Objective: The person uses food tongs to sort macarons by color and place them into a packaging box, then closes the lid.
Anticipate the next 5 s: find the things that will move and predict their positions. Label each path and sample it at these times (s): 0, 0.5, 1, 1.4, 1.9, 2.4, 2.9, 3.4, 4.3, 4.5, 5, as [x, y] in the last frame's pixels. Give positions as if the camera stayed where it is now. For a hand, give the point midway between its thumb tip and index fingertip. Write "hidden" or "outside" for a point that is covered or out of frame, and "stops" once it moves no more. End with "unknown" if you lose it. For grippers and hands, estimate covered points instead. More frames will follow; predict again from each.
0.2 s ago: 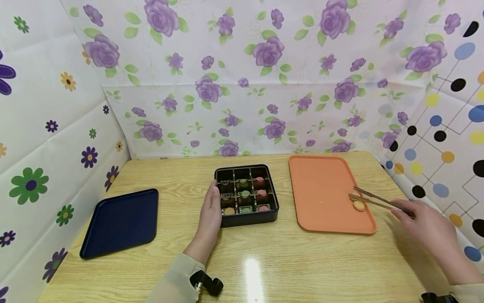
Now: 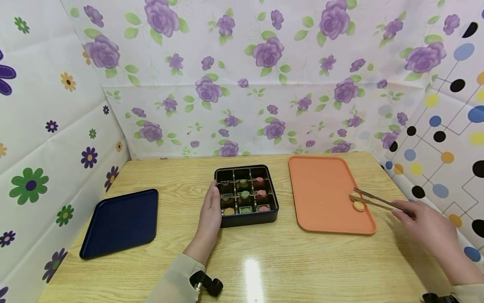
metal food tongs: [382, 202] [382, 202] [382, 202] [375, 198] [354, 191] [328, 186] [298, 184] [276, 186] [254, 186] [252, 186] [249, 188]
yellow macaron: [355, 195] [355, 195] [355, 196] [348, 190] [326, 184] [302, 180] [273, 179] [251, 183] [231, 186] [230, 187] [228, 189]
right hand: [385, 205] [385, 205] [386, 205] [378, 200] [354, 193] [330, 188] [302, 184] [280, 186] [260, 185] [258, 186] [255, 188]

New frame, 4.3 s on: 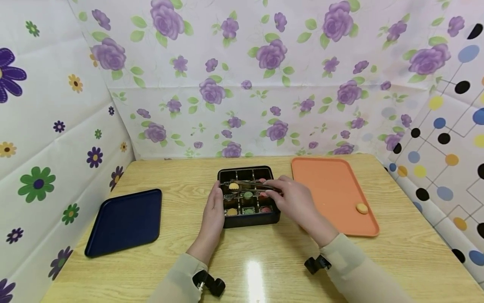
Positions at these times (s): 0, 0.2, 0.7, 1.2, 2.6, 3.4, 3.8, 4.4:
metal food tongs: [256, 187] [255, 187] [252, 189] [253, 188] [318, 196] [353, 203] [367, 208] [382, 210]
yellow macaron: [234, 187] [232, 188] [231, 190] [229, 198] stops
right hand: [263, 186] [260, 187] [257, 189] [261, 189] [320, 195] [354, 206] [366, 208] [383, 211]

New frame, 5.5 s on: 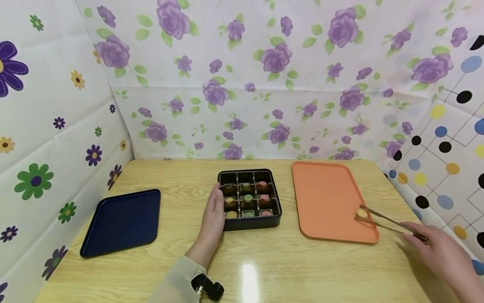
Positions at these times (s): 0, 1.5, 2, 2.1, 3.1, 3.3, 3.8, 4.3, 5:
metal food tongs: [392, 226] [386, 221] [375, 212] [369, 208] [312, 184] [300, 181] [275, 179] [260, 176] [256, 178]
yellow macaron: [362, 214] [355, 210] [345, 201] [339, 198] [285, 179] [274, 177] [250, 176] [237, 175] [232, 184]
right hand: [395, 225] [390, 221] [377, 213] [371, 209] [316, 185] [305, 182] [280, 179] [266, 177] [263, 177]

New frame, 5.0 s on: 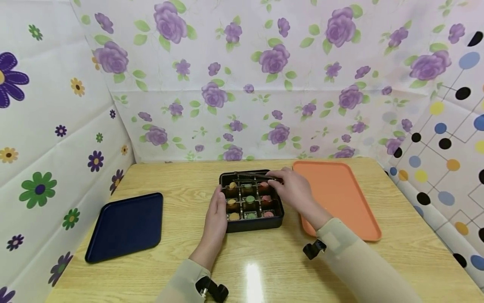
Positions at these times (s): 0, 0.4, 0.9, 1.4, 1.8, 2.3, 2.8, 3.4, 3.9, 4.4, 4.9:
metal food tongs: [257, 178] [267, 177] [286, 178] [304, 176] [316, 173] [333, 175] [357, 180] [384, 190] [392, 196] [393, 200] [394, 201]
right hand: [264, 178] [271, 177] [287, 178] [302, 178] [313, 178] [331, 181] [354, 186] [376, 195] [386, 199] [386, 203] [385, 209]

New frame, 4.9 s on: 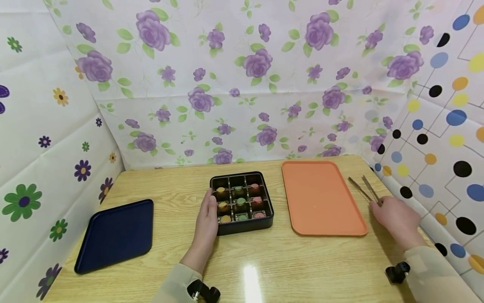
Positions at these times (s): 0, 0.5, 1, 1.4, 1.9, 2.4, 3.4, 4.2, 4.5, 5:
right hand: [370, 204] [367, 198] [329, 186] [296, 185] [267, 192] [246, 197] [194, 221] [174, 235] [168, 239] [160, 248]

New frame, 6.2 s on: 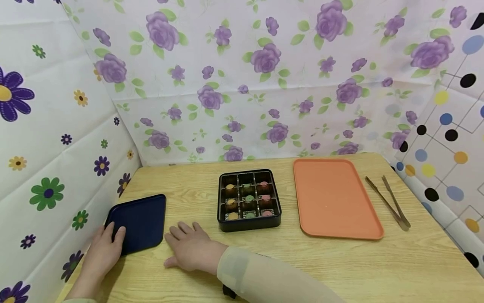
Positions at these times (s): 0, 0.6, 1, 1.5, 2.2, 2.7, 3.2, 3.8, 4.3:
navy blue square box lid: [133, 226] [139, 223] [145, 222] [153, 222] [153, 220] [154, 220] [154, 220] [153, 212] [170, 193]
left hand: [117, 221] [125, 218] [126, 215] [128, 213] [125, 209] [121, 211] [121, 214] [119, 207] [135, 189]
right hand: [162, 247] [161, 243] [165, 245] [173, 242] [176, 238] unknown

